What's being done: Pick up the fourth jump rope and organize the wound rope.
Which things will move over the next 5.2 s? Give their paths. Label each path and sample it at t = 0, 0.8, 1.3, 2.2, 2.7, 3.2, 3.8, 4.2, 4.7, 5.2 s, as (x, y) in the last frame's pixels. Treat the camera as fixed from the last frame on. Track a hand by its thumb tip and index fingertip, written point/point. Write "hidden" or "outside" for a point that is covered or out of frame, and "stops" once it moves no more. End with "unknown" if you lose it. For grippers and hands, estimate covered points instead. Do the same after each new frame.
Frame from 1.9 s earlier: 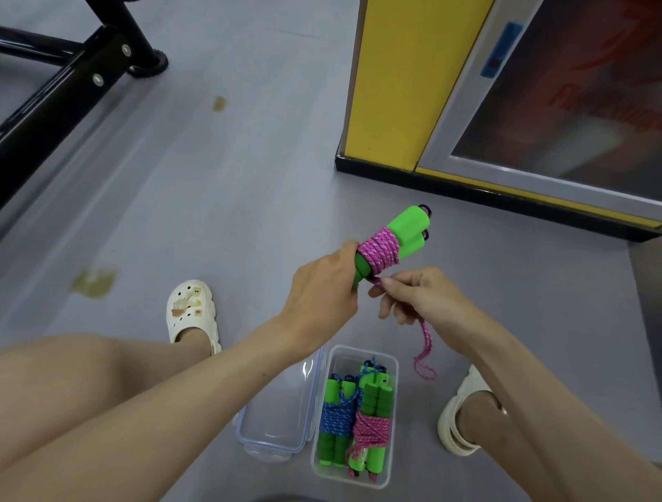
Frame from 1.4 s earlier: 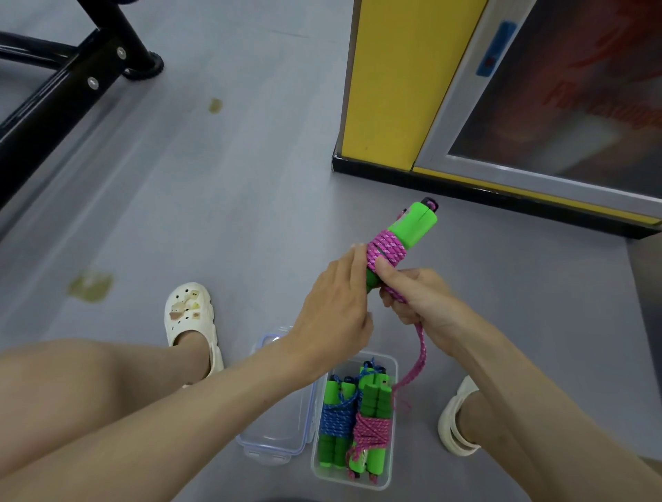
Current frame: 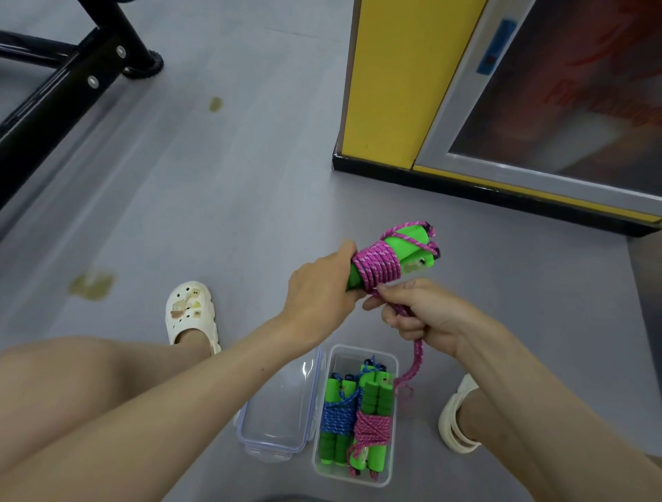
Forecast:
pink jump rope with green handles: (376, 265) (380, 269) (378, 271) (359, 270) (355, 280) (368, 285) (357, 272) (356, 274) (368, 283) (357, 283)
left hand: (368, 282)/(350, 259) (329, 282)/(346, 262) (372, 260)/(346, 263) (368, 298)/(356, 268) (340, 291)/(338, 261) (360, 314)/(353, 274) (365, 292)/(346, 257) (363, 302)/(345, 243) (334, 305)/(348, 261) (380, 305)/(367, 290)
right hand: (375, 286)/(366, 310) (393, 239)/(363, 292) (399, 247)/(379, 281) (383, 259)/(379, 279) (375, 281)/(369, 314) (372, 259)/(365, 302) (377, 261)/(373, 299) (375, 278)/(368, 319) (370, 253)/(358, 313) (369, 256)/(387, 303)

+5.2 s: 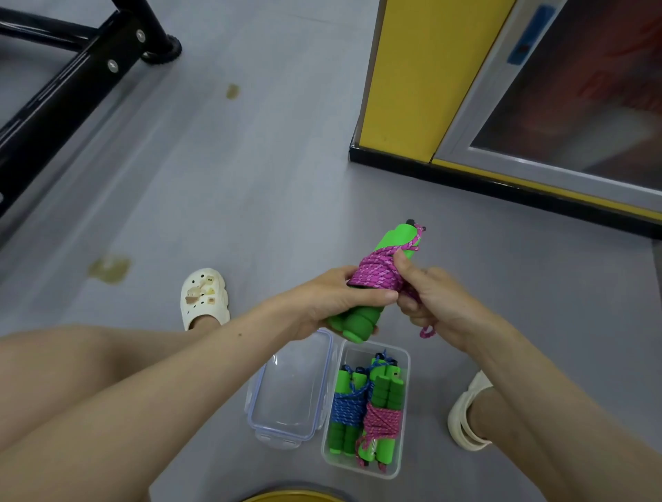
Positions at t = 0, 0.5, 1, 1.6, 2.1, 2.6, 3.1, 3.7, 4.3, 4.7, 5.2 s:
pink jump rope with green handles: (379, 276) (378, 269) (369, 266) (361, 267) (362, 268) (367, 270) (370, 272) (359, 283) (361, 296) (356, 292) (366, 282)
left hand: (402, 299)/(386, 284) (399, 301)/(375, 267) (386, 292)/(369, 263) (379, 288)/(365, 268) (381, 289)/(373, 273) (382, 298)/(374, 266) (382, 302)/(375, 261) (374, 309)/(365, 276) (382, 323)/(368, 283) (389, 271)/(364, 278) (370, 271)/(369, 267)
right hand: (392, 248)/(409, 297) (388, 246)/(395, 292) (386, 262)/(396, 300) (381, 279)/(379, 267) (384, 270)/(384, 267) (391, 263)/(391, 262) (395, 268)/(397, 271) (378, 277)/(369, 263) (372, 300)/(369, 293) (381, 284)/(372, 289) (378, 266)/(380, 248)

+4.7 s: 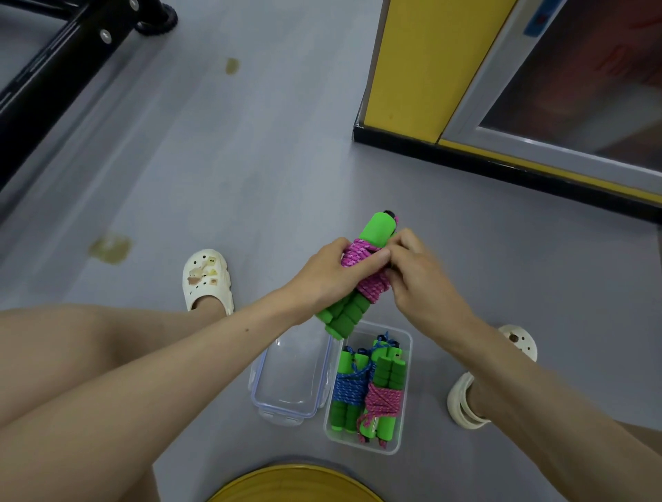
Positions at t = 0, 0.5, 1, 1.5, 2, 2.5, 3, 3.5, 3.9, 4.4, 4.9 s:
pink jump rope with green handles: (363, 272) (374, 262) (370, 267) (366, 273) (361, 289) (360, 279) (350, 261) (355, 264) (362, 267) (349, 271) (356, 292)
left hand: (398, 251)/(371, 259) (377, 250)/(376, 247) (373, 254)/(379, 260) (372, 260)/(372, 265) (369, 281)/(363, 273) (372, 266)/(364, 267) (362, 250)/(354, 253) (366, 253)/(360, 252) (375, 261)/(368, 258) (358, 258)/(353, 262) (367, 279)/(361, 279)
right hand: (388, 265)/(379, 269) (386, 246)/(389, 227) (384, 253)/(375, 240) (378, 253)/(372, 248) (376, 281)/(372, 284) (375, 266)/(373, 259) (368, 275)/(354, 245) (363, 264)/(365, 249) (374, 260)/(375, 256) (367, 265)/(360, 256) (376, 287)/(382, 290)

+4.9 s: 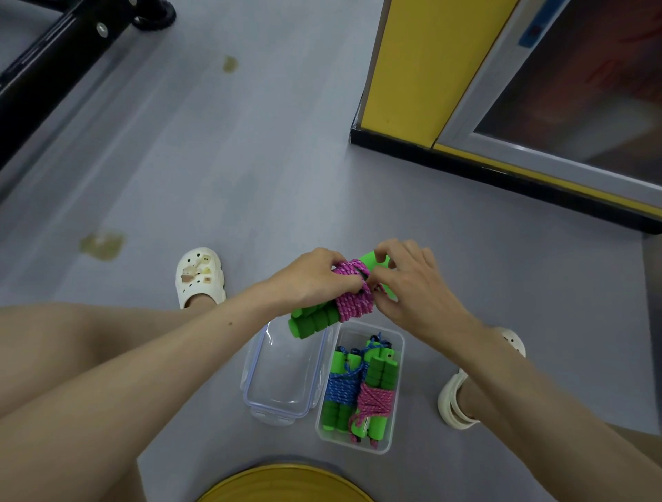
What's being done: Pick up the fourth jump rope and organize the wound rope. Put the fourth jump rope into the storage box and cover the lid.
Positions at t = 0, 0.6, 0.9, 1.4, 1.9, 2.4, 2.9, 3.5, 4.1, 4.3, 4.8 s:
pink jump rope with green handles: (352, 292) (368, 259) (364, 254) (374, 253) (372, 264) (365, 259) (369, 264) (357, 330) (368, 362) (369, 368) (353, 367)
left hand: (363, 280)/(356, 280) (363, 247)/(368, 250) (376, 234)/(369, 241) (379, 235)/(380, 244) (384, 244)/(381, 259) (372, 239)/(375, 254) (378, 242)/(373, 256) (375, 322)/(367, 326) (356, 375)/(380, 362) (357, 361)/(372, 364) (325, 391)/(352, 368)
right hand: (372, 287)/(377, 290) (400, 250)/(409, 253) (391, 243)/(396, 245) (414, 232)/(415, 240) (399, 247)/(405, 254) (406, 242)/(398, 243) (427, 240)/(409, 241) (404, 299)/(439, 285) (385, 358)/(382, 375) (373, 378)/(372, 381) (361, 387)/(370, 370)

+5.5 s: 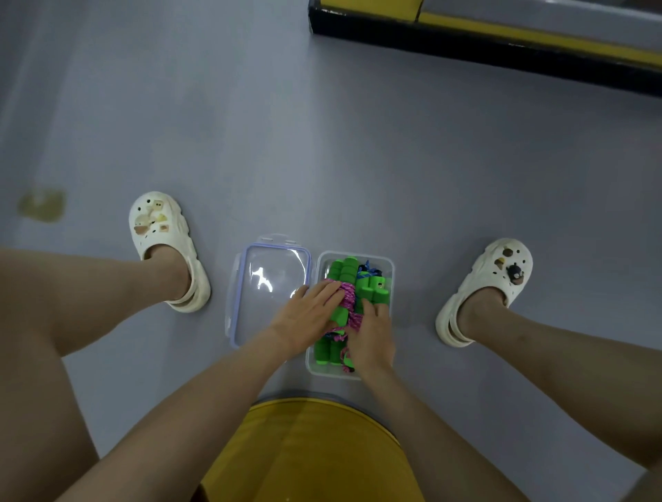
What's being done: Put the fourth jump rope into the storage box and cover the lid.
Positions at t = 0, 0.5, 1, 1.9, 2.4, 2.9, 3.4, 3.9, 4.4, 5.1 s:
clear plastic lid with blue rim: (270, 297) (270, 297) (270, 297) (270, 297) (276, 300) (271, 293) (344, 318) (344, 336) (344, 326) (352, 324)
left hand: (329, 332)/(336, 296) (346, 327)/(353, 289) (342, 340)/(338, 294) (268, 303)/(253, 291) (251, 300)/(226, 294) (263, 285)/(262, 276) (361, 326)/(355, 294) (312, 269)/(311, 269) (323, 269)/(321, 256) (324, 259)/(322, 252)
right hand: (349, 323)/(359, 302) (354, 337)/(367, 298) (356, 329)/(358, 312) (331, 322)/(352, 283) (324, 317)/(340, 282) (310, 291)/(306, 304) (365, 289)/(352, 297) (378, 292)/(370, 293) (387, 278)/(388, 267) (400, 271)/(395, 261)

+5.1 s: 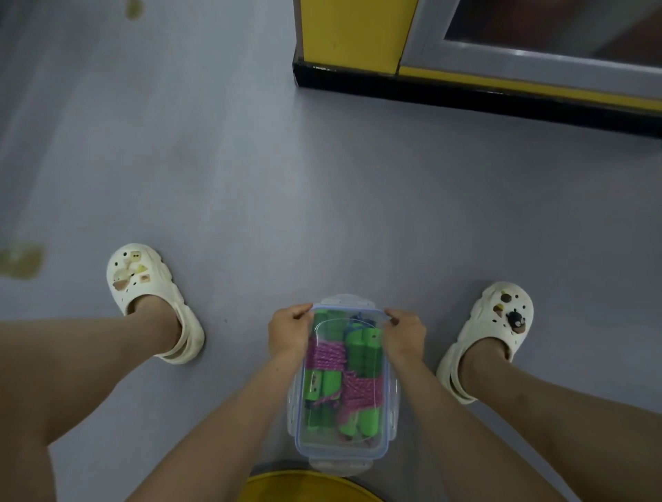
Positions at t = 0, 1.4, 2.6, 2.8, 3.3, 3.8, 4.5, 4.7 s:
clear plastic lid with blue rim: (344, 382) (339, 381) (342, 381) (342, 374) (329, 323) (335, 317) stops
clear plastic storage box: (344, 380) (344, 380) (342, 381) (342, 374) (329, 325) (335, 319) stops
left hand: (312, 313)/(310, 304) (312, 310)/(312, 305) (331, 300)/(331, 296) (318, 295)/(319, 293) (257, 310)/(256, 311) (280, 267)/(279, 258) (282, 266)/(285, 263) (283, 263)/(291, 252)
right hand: (393, 323)/(388, 312) (330, 343)/(357, 297) (352, 366)/(398, 394) (355, 371)/(360, 389) (388, 316)/(394, 308) (400, 299)/(400, 295) (401, 293)/(399, 290) (402, 292)/(396, 289)

